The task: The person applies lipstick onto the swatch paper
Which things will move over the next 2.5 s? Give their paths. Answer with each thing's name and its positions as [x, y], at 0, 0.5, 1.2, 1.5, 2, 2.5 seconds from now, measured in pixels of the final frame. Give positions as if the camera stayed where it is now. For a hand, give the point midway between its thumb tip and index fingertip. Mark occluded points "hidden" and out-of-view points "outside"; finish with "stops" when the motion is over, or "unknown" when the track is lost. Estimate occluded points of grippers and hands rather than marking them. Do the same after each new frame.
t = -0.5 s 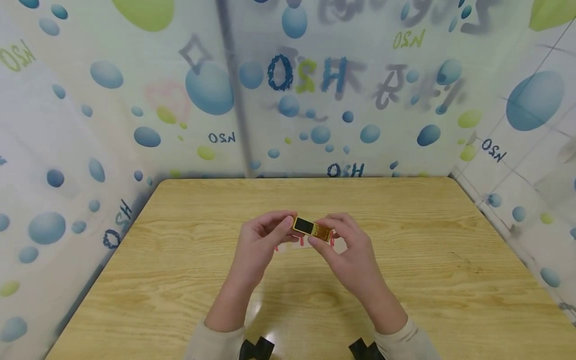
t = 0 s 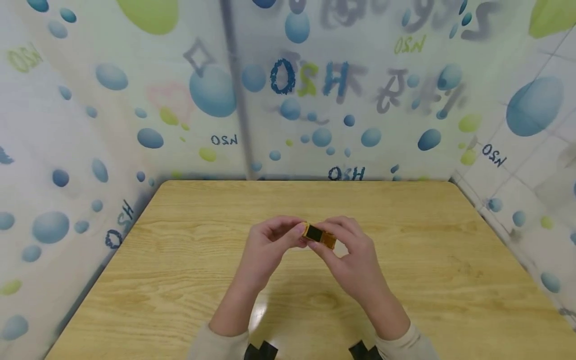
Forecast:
black and gold lipstick tube: [320, 236] [323, 233] [332, 220] [337, 214] [348, 210] [359, 209]
left hand: [300, 225] [300, 225] [288, 221] [271, 214] [257, 213] [258, 217]
right hand: [306, 237] [310, 233] [327, 223] [333, 219] [344, 211] [354, 212]

